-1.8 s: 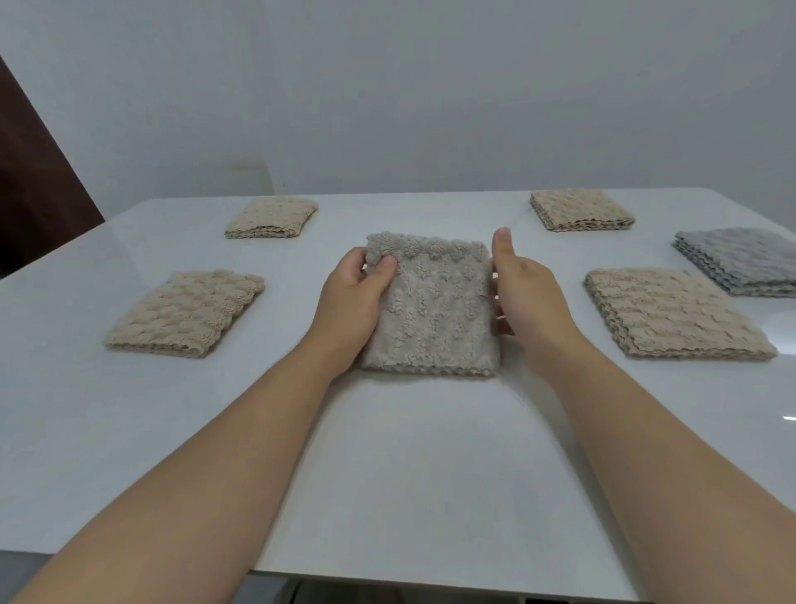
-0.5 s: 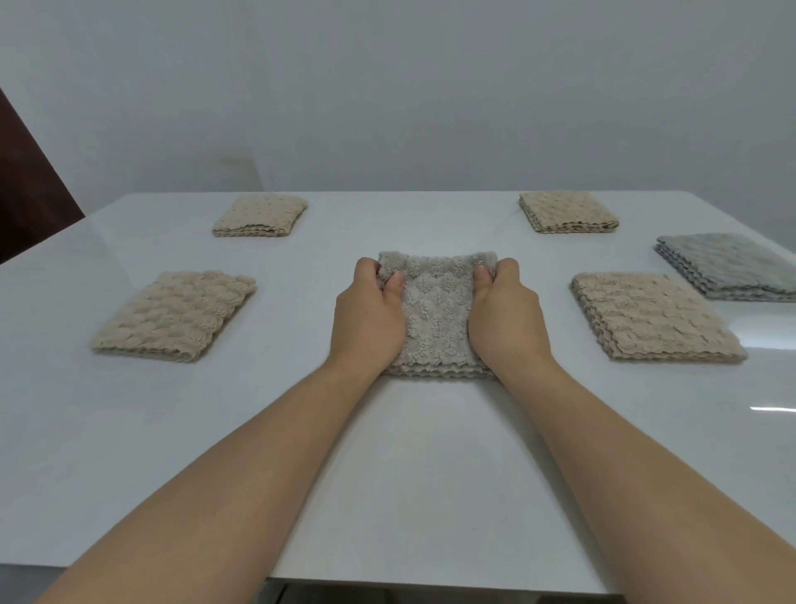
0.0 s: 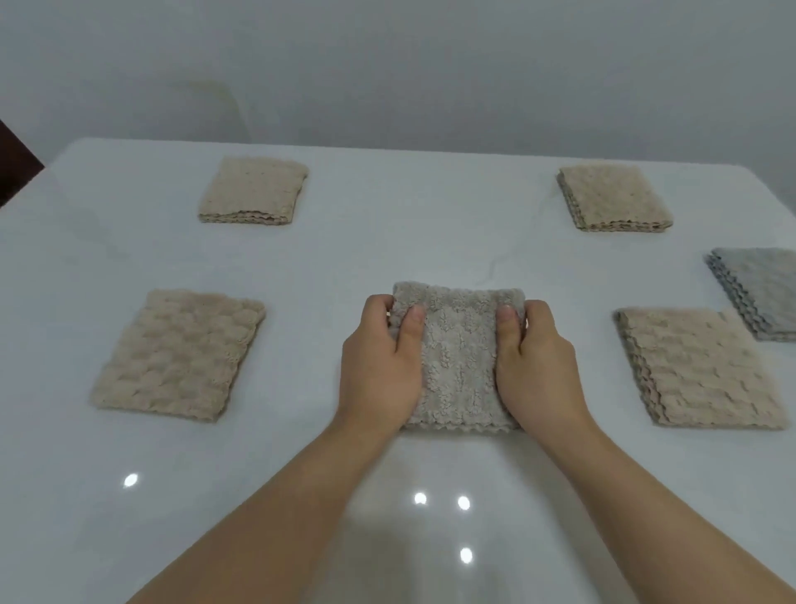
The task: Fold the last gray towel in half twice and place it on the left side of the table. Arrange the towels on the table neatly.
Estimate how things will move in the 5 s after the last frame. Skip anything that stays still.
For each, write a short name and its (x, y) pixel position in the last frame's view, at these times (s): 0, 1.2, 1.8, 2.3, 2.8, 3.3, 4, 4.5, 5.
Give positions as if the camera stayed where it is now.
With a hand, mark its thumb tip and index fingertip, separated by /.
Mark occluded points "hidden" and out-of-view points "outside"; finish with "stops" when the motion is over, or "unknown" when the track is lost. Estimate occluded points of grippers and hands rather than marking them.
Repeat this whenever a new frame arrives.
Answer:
gray folded towel: (458, 357) (74, 273) (72, 274) (44, 259) (51, 273) (53, 258) stops
left hand: (411, 302)/(403, 305) (35, 239)/(28, 246) (43, 258)/(65, 231) (60, 227)/(103, 207) (67, 247)/(117, 228) (36, 292)/(84, 267) (113, 408)/(167, 372) (141, 430)/(203, 384) (149, 443)/(218, 390)
right hand: (508, 303)/(507, 330) (92, 225)/(108, 244) (59, 258)/(101, 234) outside outside (15, 377)/(27, 364) (221, 320)/(219, 299) (210, 317)/(169, 295) (226, 318)/(168, 295)

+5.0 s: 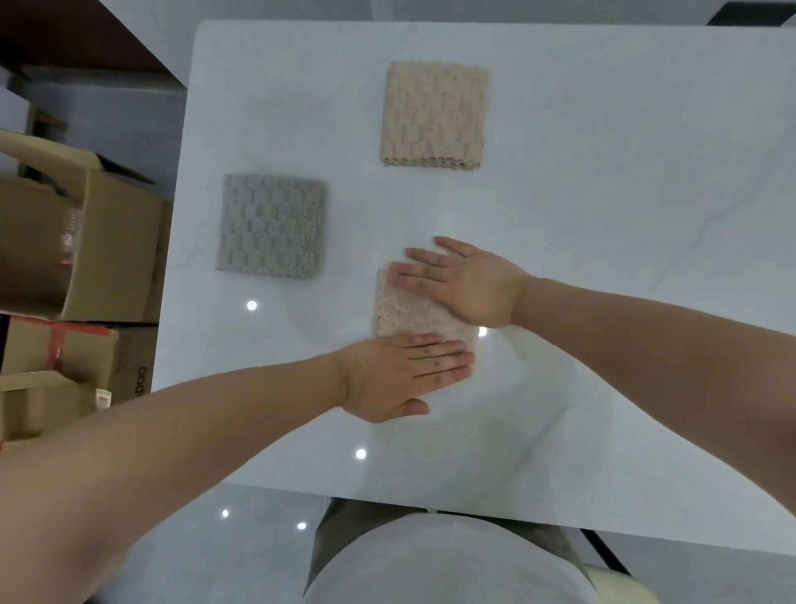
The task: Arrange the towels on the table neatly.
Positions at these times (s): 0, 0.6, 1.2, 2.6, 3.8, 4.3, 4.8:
beige checker-textured folded towel: outside outside outside outside (793, 355) (794, 358) outside
left hand: (429, 400)/(463, 361) (407, 106)/(416, 64) (421, 110)/(417, 72) (708, 430)/(724, 396) outside outside outside
right hand: (444, 288)/(397, 271) (458, 108)/(463, 62) (453, 107)/(468, 74) outside outside outside outside

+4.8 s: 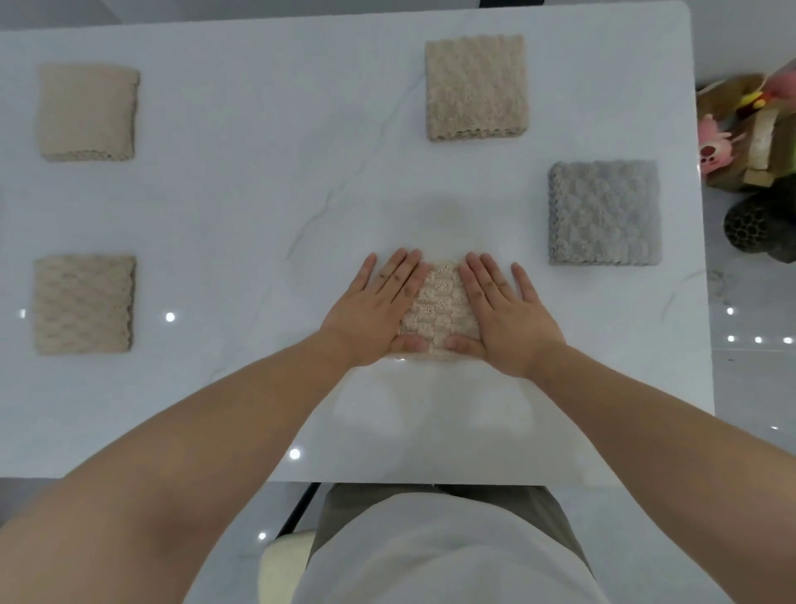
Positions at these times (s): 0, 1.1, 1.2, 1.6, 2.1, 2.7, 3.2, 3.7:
beige checker-textured folded towel: (438, 310) (439, 292) stops
left hand: (427, 339)/(416, 263) (432, 128)/(422, 119) (446, 99)/(439, 84) (460, 87)/(450, 53) (460, 91)/(451, 51) (583, 202)/(572, 166) (563, 209)/(553, 171) (578, 216)/(563, 177)
right hand: (448, 335)/(468, 264) (483, 119)/(492, 114) (498, 90)/(506, 78) (489, 79)/(508, 52) (492, 76)/(505, 48) (625, 180)/(624, 154) (602, 204)/(608, 173) (602, 211)/(610, 176)

